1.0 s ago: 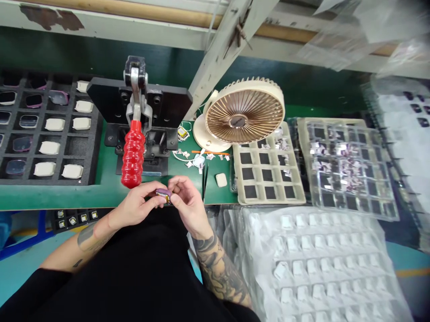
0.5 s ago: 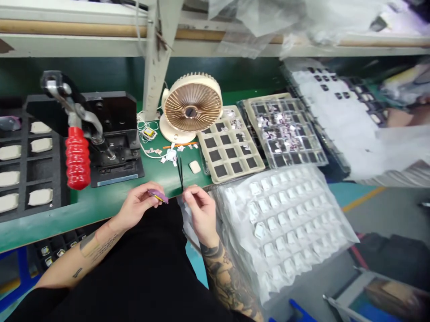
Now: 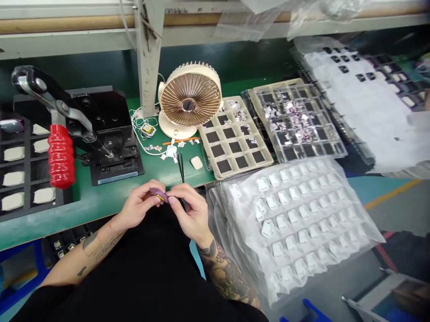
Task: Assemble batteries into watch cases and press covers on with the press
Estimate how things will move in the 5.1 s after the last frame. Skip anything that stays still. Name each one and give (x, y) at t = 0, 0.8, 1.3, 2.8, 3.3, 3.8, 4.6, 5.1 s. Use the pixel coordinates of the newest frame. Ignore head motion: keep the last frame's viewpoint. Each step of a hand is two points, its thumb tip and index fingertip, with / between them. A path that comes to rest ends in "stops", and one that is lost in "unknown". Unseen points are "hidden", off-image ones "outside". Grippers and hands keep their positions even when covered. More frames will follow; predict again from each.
purple watch case with battery: (159, 195) (156, 186) (155, 183) (141, 180) (145, 191) (162, 192) (158, 185) (159, 184)
left hand: (162, 197)/(165, 195) (158, 189)/(163, 185) (158, 185)/(162, 183) (143, 180)/(148, 175) (146, 192)/(152, 189) (163, 193)/(164, 188) (161, 187)/(161, 175) (158, 189)/(160, 174)
right hand: (170, 198)/(165, 196) (164, 187)/(159, 187) (163, 185)/(158, 186) (164, 169)/(162, 169) (149, 191)/(151, 184) (245, 214)/(242, 209) (192, 193)/(190, 184) (183, 211)/(180, 203)

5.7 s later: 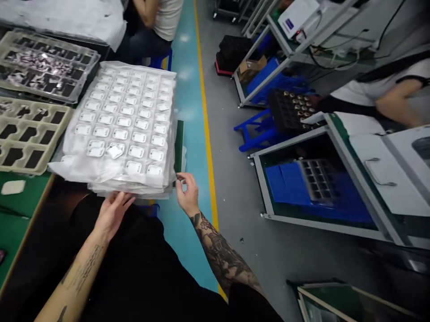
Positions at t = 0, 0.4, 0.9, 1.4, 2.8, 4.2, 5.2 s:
purple watch case with battery: (2, 257) (2, 257) (2, 257) (2, 257) (2, 257) outside outside
purple watch back cover: hidden hidden hidden hidden (182, 170) outside outside
left hand: (124, 190)/(124, 191) (109, 180)/(121, 175) (111, 177)/(121, 168) (110, 182)/(118, 172) (132, 194)/(133, 187) outside outside
right hand: (179, 181)/(176, 175) (172, 177)/(171, 172) (175, 175)/(175, 171) (165, 163)/(162, 153) (181, 171)/(180, 165) outside outside

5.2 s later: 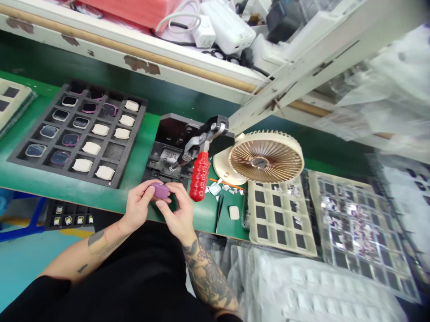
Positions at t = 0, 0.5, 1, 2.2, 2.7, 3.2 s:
red-handled press lever: (200, 176) (213, 178) (327, 90) (297, 121) hidden hidden
purple watch case with battery: (160, 192) (152, 187) (146, 193) (165, 173) (165, 173) hidden
purple watch back cover: (160, 191) (151, 186) (146, 192) (165, 173) (165, 173) hidden
closed purple watch case: hidden hidden (164, 172) (166, 195) (104, 152) (110, 154)
left hand: (155, 186)/(162, 184) (147, 180)/(153, 174) (154, 200)/(149, 189) (166, 199)/(173, 182) (112, 156)/(117, 151) (112, 149)/(116, 149)
right hand: (158, 198)/(162, 190) (182, 195)/(191, 179) (217, 202)/(237, 155) (174, 203)/(172, 188) unknown

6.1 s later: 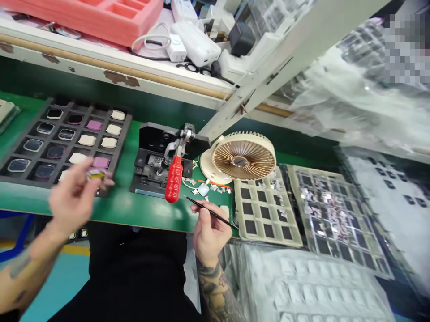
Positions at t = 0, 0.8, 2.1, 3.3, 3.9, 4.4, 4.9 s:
purple watch case with battery: hidden (156, 200) (155, 201) (152, 198) (159, 201) (165, 204) (185, 209)
black tweezers: (212, 213) (186, 209) (184, 220) (194, 215) (263, 220) (214, 212) (187, 207)
thin white adhesive liner ring: hidden hidden (159, 201) (166, 199) (207, 234) (241, 194) (276, 154)
right hand: (202, 208)/(202, 205) (171, 209)/(171, 204) (170, 213)/(170, 208) (182, 215)/(184, 208) (237, 213)/(236, 215) (210, 207)/(209, 198) (210, 232)/(215, 219)

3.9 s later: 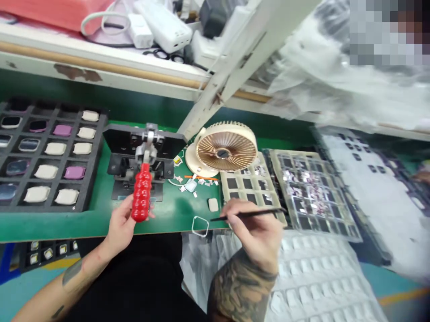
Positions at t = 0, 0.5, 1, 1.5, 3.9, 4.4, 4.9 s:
purple watch case with battery: (143, 207) (150, 208) (172, 211) (171, 215) hidden hidden hidden
black tweezers: (247, 215) (200, 208) (175, 204) stops
thin white adhesive liner ring: (200, 226) (233, 186) (266, 145) stops
left hand: (143, 204)/(145, 193) (151, 209)/(154, 204) (174, 210)/(174, 206) (173, 219)/(171, 211) unknown
right hand: (222, 210)/(221, 212) (197, 205)/(194, 196) (199, 230)/(202, 216) (274, 291)/(277, 276) outside/(296, 316) outside outside

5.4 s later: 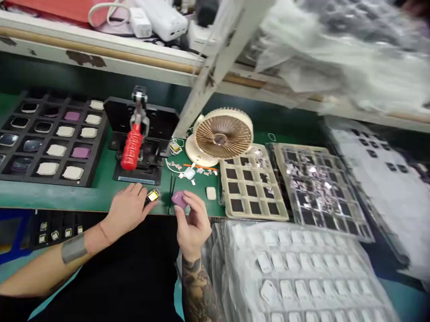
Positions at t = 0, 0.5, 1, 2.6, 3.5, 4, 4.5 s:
red-handled press lever: (132, 148) (132, 148) (132, 148) (164, 162) (116, 163) stops
purple watch case with battery: (153, 195) (150, 192) (148, 192) (119, 177) (141, 189) (138, 189) (134, 190)
purple watch back cover: (179, 199) (167, 184) (158, 189) (119, 175) (141, 188) (138, 188) (135, 189)
left hand: (153, 201)/(149, 197) (152, 190)/(150, 184) (148, 187)/(151, 176) (123, 181)/(122, 172) (142, 189)/(140, 182) unknown
right hand: (178, 207)/(182, 199) (166, 190)/(171, 182) (158, 194)/(161, 186) (130, 152)/(149, 150) (272, 150)/(277, 132) (325, 179)/(330, 181) (357, 199)/(352, 197)

